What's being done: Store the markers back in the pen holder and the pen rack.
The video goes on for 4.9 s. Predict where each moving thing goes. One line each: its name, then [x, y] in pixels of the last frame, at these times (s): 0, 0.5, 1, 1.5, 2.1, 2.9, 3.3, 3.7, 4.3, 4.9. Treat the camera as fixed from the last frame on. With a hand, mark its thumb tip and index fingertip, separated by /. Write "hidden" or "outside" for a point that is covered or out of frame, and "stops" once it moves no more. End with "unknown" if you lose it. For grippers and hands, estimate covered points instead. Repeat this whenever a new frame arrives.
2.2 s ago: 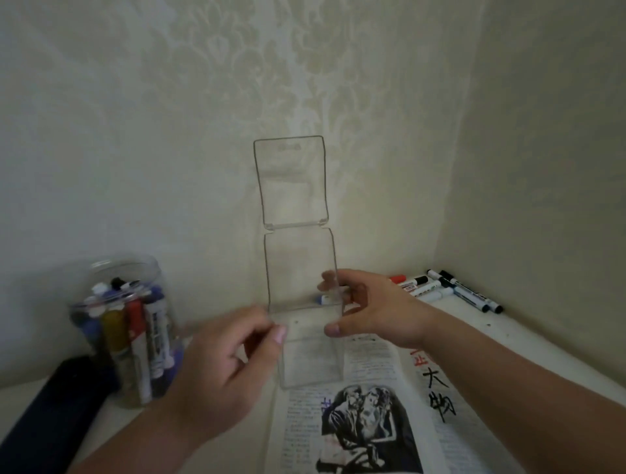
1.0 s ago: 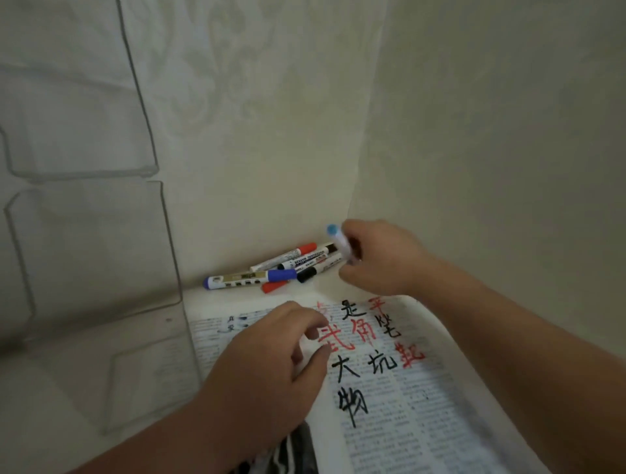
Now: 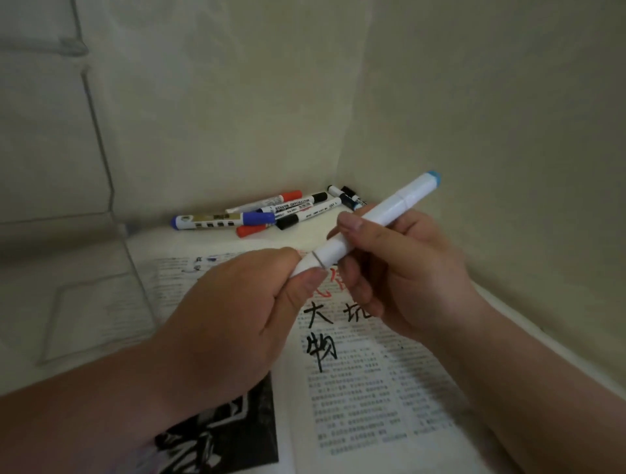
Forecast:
white dual-tip marker with light blue ends: [362, 228] [475, 181] [418, 270] [421, 294] [420, 287] [424, 284] [420, 290] [414, 297] [356, 292] [289, 308]
left hand: [319, 264]/[296, 302] [279, 266]/[260, 313] [324, 299]/[319, 309] [325, 307]/[331, 295] [321, 316]/[325, 304] [320, 337]/[309, 314] [323, 345]/[316, 316] [340, 346]/[340, 330] [342, 351]/[326, 340] [313, 295]/[289, 186]
right hand: [342, 221]/[340, 247] [445, 169]/[471, 192] [386, 286]/[370, 281] [367, 322]/[372, 318] [365, 308]/[376, 311] [372, 307]/[387, 311] [373, 315]/[378, 311] [369, 324]/[372, 313] [333, 316]/[327, 316] [348, 313]/[340, 292]

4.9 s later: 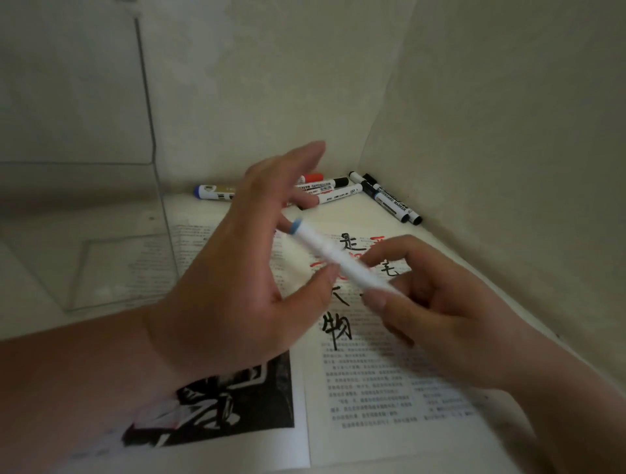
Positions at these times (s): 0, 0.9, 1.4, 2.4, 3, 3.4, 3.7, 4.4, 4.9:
white dual-tip marker with light blue ends: [347, 262] [418, 262] [483, 271] [458, 276] [453, 281] [458, 279] [457, 278] [470, 269] [442, 286]
left hand: [338, 271]/[328, 157] [383, 284]/[390, 266] [358, 286]/[362, 259] [344, 281]/[360, 263] [338, 281]/[356, 272] [345, 286]/[346, 283] [352, 287]/[360, 260] [353, 296]/[361, 273] [366, 292]/[375, 274]
right hand: [374, 290]/[365, 271] [408, 265]/[388, 253] [421, 284]/[417, 277] [394, 297]/[406, 303] [393, 306]/[401, 310] [394, 306]/[413, 312] [391, 301]/[405, 306] [419, 289]/[416, 265] [386, 316]/[383, 283]

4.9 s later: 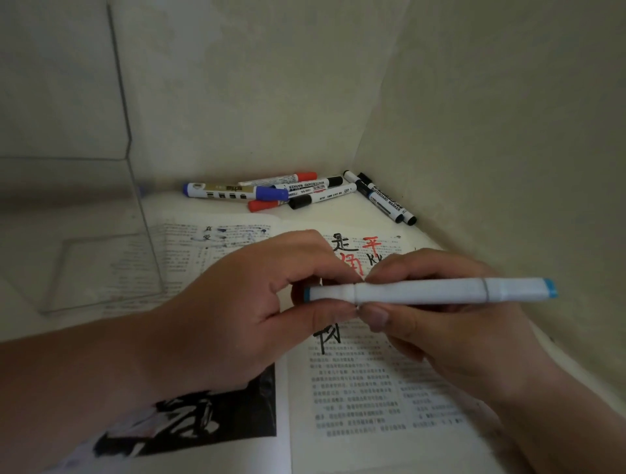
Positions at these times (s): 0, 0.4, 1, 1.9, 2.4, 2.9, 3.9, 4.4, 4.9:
white dual-tip marker with light blue ends: [430, 291] [382, 276] hidden hidden hidden hidden hidden hidden hidden
blue-capped marker with gold label: [236, 193] [236, 193] [236, 193] [236, 193] [236, 193] [236, 193] [268, 144] [369, 227] [381, 233]
left hand: [352, 297]/[363, 278] [325, 277]/[324, 273] unknown
right hand: [371, 323]/[369, 287] [596, 316]/[459, 264] unknown

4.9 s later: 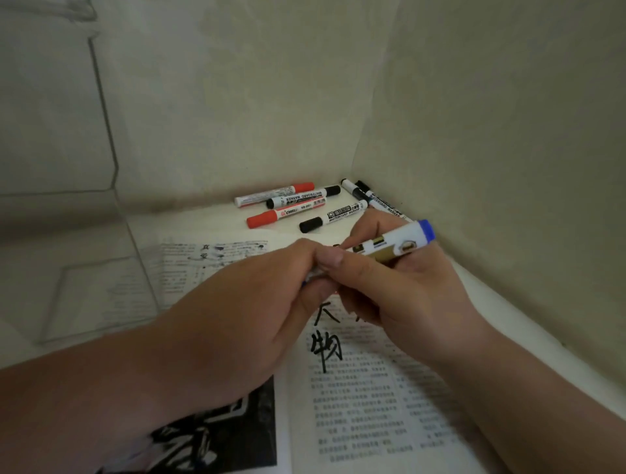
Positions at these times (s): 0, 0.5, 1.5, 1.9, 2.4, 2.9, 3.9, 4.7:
blue-capped marker with gold label: [372, 251] [461, 201] [424, 289] [418, 304] [428, 294] [424, 294] [433, 291] [437, 302]
left hand: [337, 279]/[341, 273] [325, 283]/[338, 240] [319, 298]/[329, 279] [320, 292]/[323, 285] [313, 294]/[324, 286] [320, 304]/[329, 277] [321, 304]/[329, 283] [321, 310]/[334, 281]
right hand: [326, 254]/[352, 266] [421, 201]/[440, 211] [373, 310]/[391, 311] [371, 337]/[384, 328] [384, 326]/[401, 321] [382, 323]/[395, 318] [391, 320]/[406, 316] [402, 339]/[412, 329]

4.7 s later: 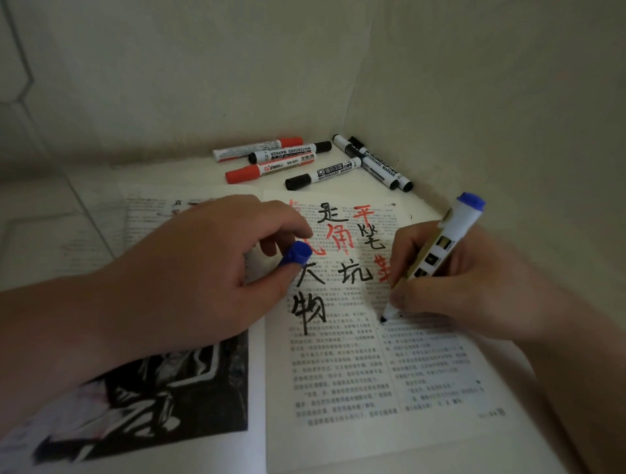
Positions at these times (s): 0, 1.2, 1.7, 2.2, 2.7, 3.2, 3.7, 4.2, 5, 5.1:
blue-capped marker with gold label: [432, 257] [345, 234] [353, 242] [271, 230] hidden hidden hidden hidden hidden hidden
left hand: [302, 267]/[318, 237] [332, 310]/[363, 172] [329, 308]/[362, 181] [301, 289]/[352, 171] unknown
right hand: [392, 300]/[403, 289] [354, 222]/[388, 122] [327, 267]/[363, 174] [283, 179]/[286, 63] unknown

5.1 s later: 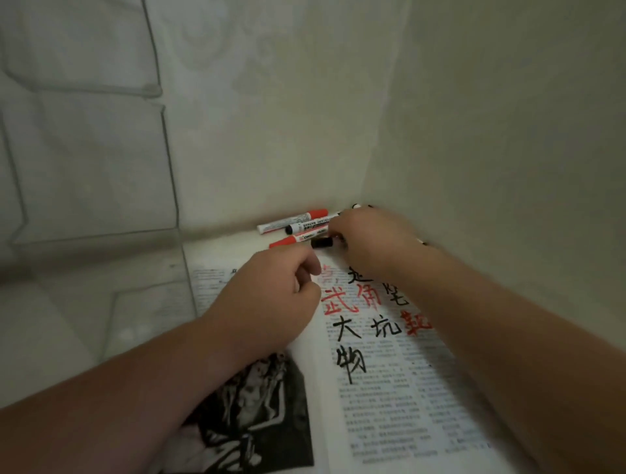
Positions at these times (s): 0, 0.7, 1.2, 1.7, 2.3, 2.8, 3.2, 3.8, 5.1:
white marker with black cap: [337, 241] [371, 291] [363, 291] [357, 295] [352, 299] [374, 289] [378, 309] [376, 284] [440, 298]
left hand: [307, 279]/[321, 275] [350, 291]/[357, 283] [348, 276]/[340, 292] [343, 269]/[326, 307] [345, 266]/[329, 308] [347, 284]/[348, 276] [363, 316]/[367, 305] [345, 289]/[348, 275] [360, 287]/[369, 277]
right hand: [349, 237]/[333, 236] [357, 292]/[354, 301] [346, 289]/[361, 307] [340, 293]/[342, 302] [327, 297]/[326, 301] [359, 280]/[351, 254] [369, 309]/[344, 246] [400, 287]/[389, 261] [402, 326]/[401, 321]

